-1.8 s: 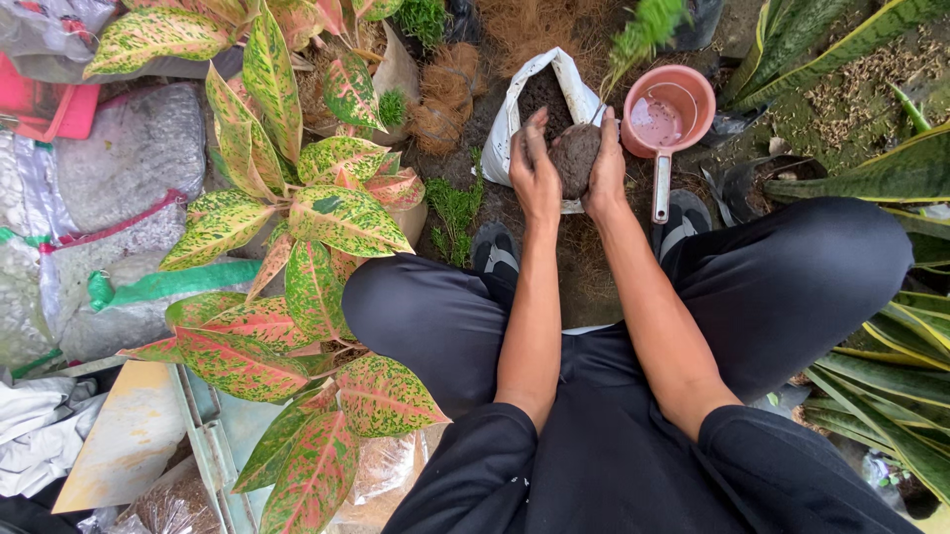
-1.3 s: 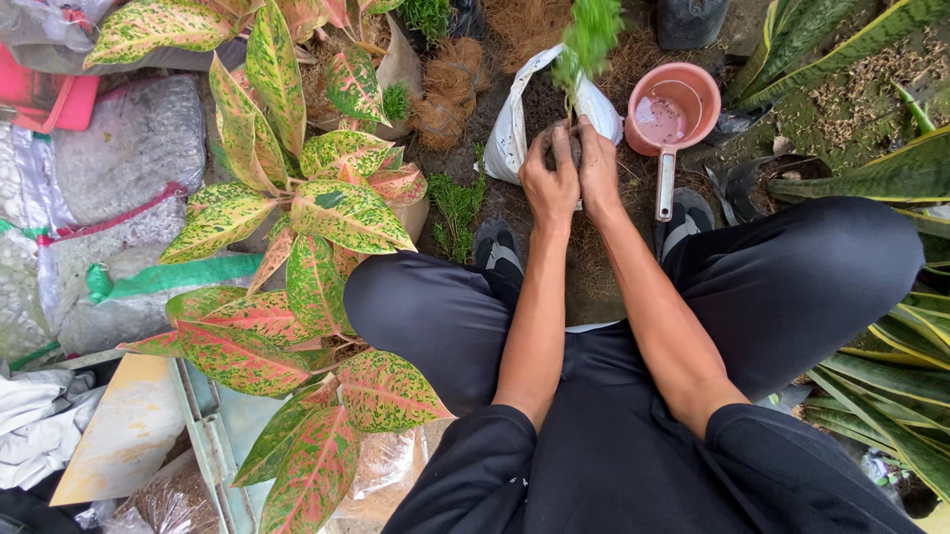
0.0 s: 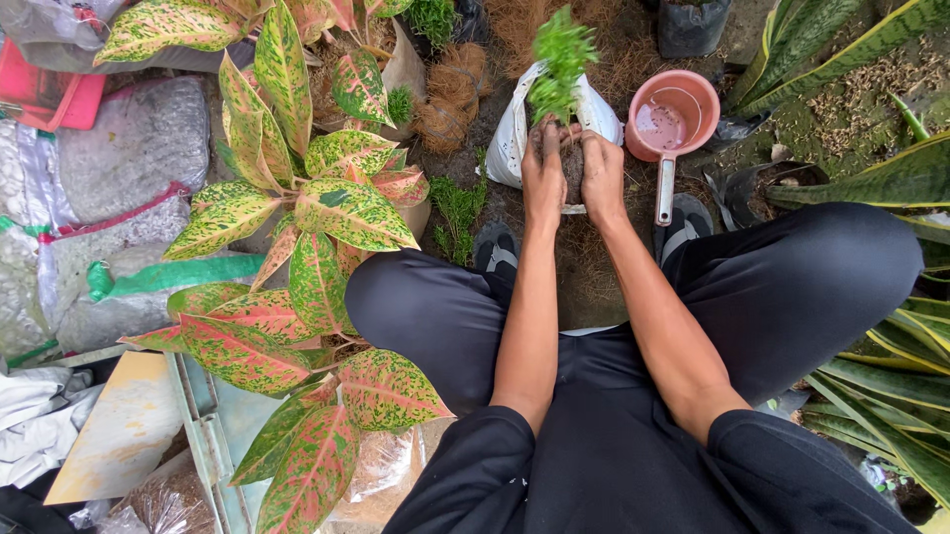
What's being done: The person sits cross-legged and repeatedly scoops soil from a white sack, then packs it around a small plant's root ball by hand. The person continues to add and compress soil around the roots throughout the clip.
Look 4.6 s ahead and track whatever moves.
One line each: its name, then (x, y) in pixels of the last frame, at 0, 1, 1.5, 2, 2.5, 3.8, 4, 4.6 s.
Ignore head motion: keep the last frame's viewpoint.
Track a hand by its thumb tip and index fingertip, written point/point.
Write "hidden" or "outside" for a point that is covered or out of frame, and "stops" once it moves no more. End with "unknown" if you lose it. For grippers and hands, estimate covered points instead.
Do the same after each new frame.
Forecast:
small plant with soil root ball: (572, 159) (590, 145) (584, 145) (579, 150) (603, 142) (576, 146) stops
left hand: (549, 124)/(554, 107) (517, 117)/(533, 108) (613, 162)/(602, 127) (606, 171)/(603, 139) (557, 156)/(538, 144) (534, 139)/(525, 124) (531, 133)/(537, 131) (556, 126)/(562, 114)
right hand: (590, 136)/(569, 143) (623, 110)/(580, 116) (618, 112)/(577, 124) (612, 116)/(583, 116) (638, 107)/(612, 113) (598, 111)/(579, 119) (599, 110)/(581, 115) (585, 125)/(570, 133)

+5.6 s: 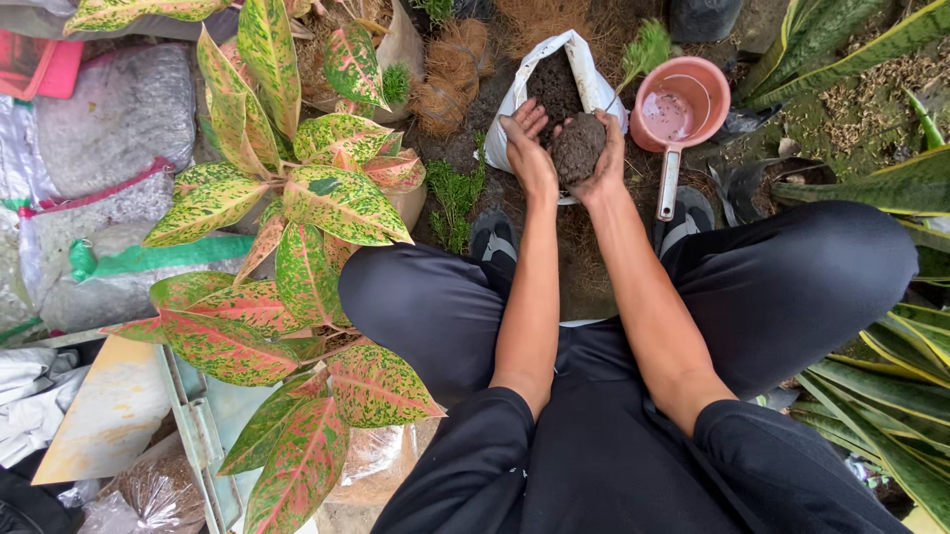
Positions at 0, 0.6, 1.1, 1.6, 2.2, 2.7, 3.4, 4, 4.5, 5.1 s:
small plant with soil root ball: (579, 148) (582, 149) (576, 143) (579, 134) (577, 143) (592, 145) (600, 150) stops
left hand: (498, 119)/(529, 98) (489, 133)/(538, 104) (516, 120)/(535, 103) (568, 122)/(570, 111) (547, 132)/(564, 124) (586, 125)/(590, 108) (580, 136)/(581, 96) (600, 134)/(611, 107) (573, 125)/(592, 113) (582, 123)/(592, 96)
right hand: (609, 112)/(589, 115) (605, 109)/(583, 116) (599, 109)/(576, 119) (607, 104)/(574, 118) (588, 107)/(580, 107) (609, 117)/(597, 118) stops

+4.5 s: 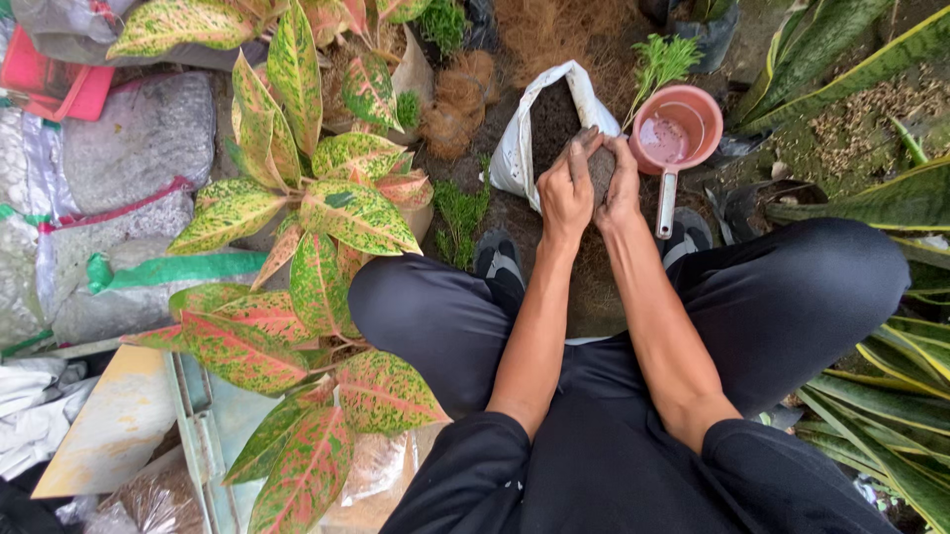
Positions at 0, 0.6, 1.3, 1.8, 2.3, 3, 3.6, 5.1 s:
left hand: (575, 148)/(593, 136) (583, 146)/(592, 121) (599, 160)/(615, 147) (575, 157)/(583, 135) (552, 165)/(586, 133) (517, 161)/(533, 124) (566, 149)/(580, 129) (571, 172)/(595, 121)
right hand: (608, 142)/(595, 146) (612, 140)/(599, 142) (624, 137)/(615, 144) (617, 138)/(606, 138) (629, 131)/(616, 134) (621, 135)/(612, 140) (618, 126)/(610, 120) (639, 129)/(616, 125)

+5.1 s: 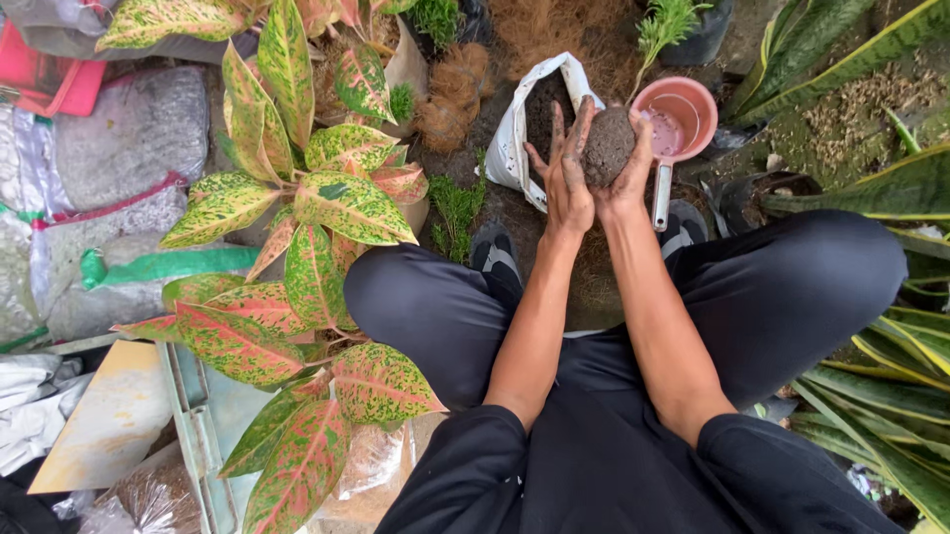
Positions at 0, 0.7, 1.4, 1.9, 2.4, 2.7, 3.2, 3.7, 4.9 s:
left hand: (566, 160)/(589, 109) (569, 160)/(596, 118) (566, 150)/(560, 101) (575, 160)/(587, 107) (578, 155)/(556, 106) (574, 146)/(591, 102) (579, 155)/(599, 106) (599, 143)/(543, 98) (601, 152)/(550, 102)
right hand: (633, 117)/(611, 114) (647, 118)/(605, 112) (640, 122)/(605, 115) (645, 121)/(605, 118) (642, 119)/(600, 118) (626, 112)/(604, 115) (654, 116)/(612, 109) (640, 111)/(607, 108) (629, 115)/(599, 114)

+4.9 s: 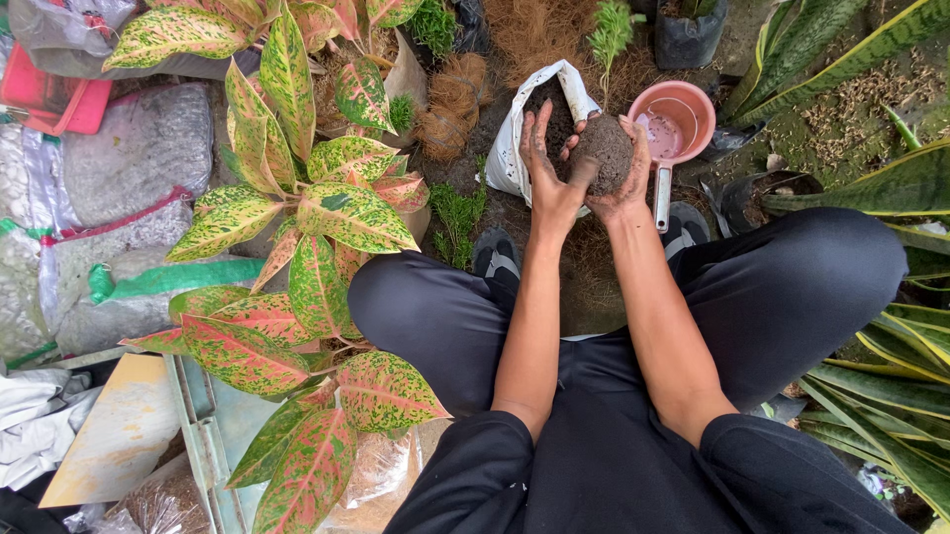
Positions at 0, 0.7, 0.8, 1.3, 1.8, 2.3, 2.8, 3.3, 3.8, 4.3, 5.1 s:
small plant with soil root ball: (601, 154) (601, 150) (602, 155) (600, 151) (597, 156) (574, 175) (569, 180) (574, 178) (568, 181) (555, 176) (570, 150)
left hand: (599, 156)/(546, 108) (616, 168)/(542, 114) (612, 170)/(552, 111) (611, 170)/(553, 114) (534, 149)/(540, 107) (523, 144)/(528, 113) (518, 141)/(522, 117) (511, 131)/(518, 107) (523, 130)/(554, 115) (526, 134)/(543, 140) (510, 137)/(542, 117)
right hand: (626, 118)/(597, 118) (626, 115)/(595, 118) (625, 117)/(598, 120) (627, 117)/(598, 120) (656, 116)/(602, 121) (605, 122)/(567, 141) (586, 134)/(559, 149) (594, 127)/(564, 148) (611, 128)/(566, 126) (647, 134)/(609, 112) (574, 136)/(586, 121)

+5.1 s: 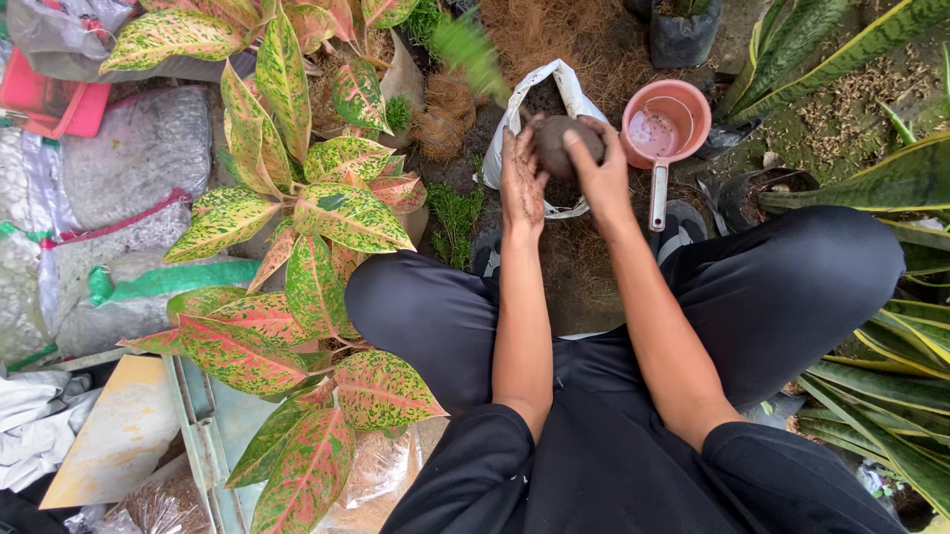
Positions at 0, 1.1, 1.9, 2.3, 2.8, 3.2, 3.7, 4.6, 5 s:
small plant with soil root ball: (564, 148) (551, 177) (552, 177) (545, 173) (546, 171) (541, 177) (554, 180) (562, 175) (564, 170)
left hand: (504, 136)/(536, 116) (521, 145)/(545, 144) (510, 138)/(547, 137) (501, 137)/(534, 134) (504, 142)/(533, 139) (500, 143)/(532, 145) (513, 139)/(545, 143) (540, 136)/(540, 134) (536, 139)/(563, 136)
right hand: (567, 134)/(579, 119) (608, 132)/(600, 91) (633, 135)/(630, 72) (611, 150)/(618, 85) (635, 144)/(653, 79) (690, 145)/(696, 93) (681, 163)/(708, 114) (633, 121)/(586, 120) (598, 120)/(560, 130)

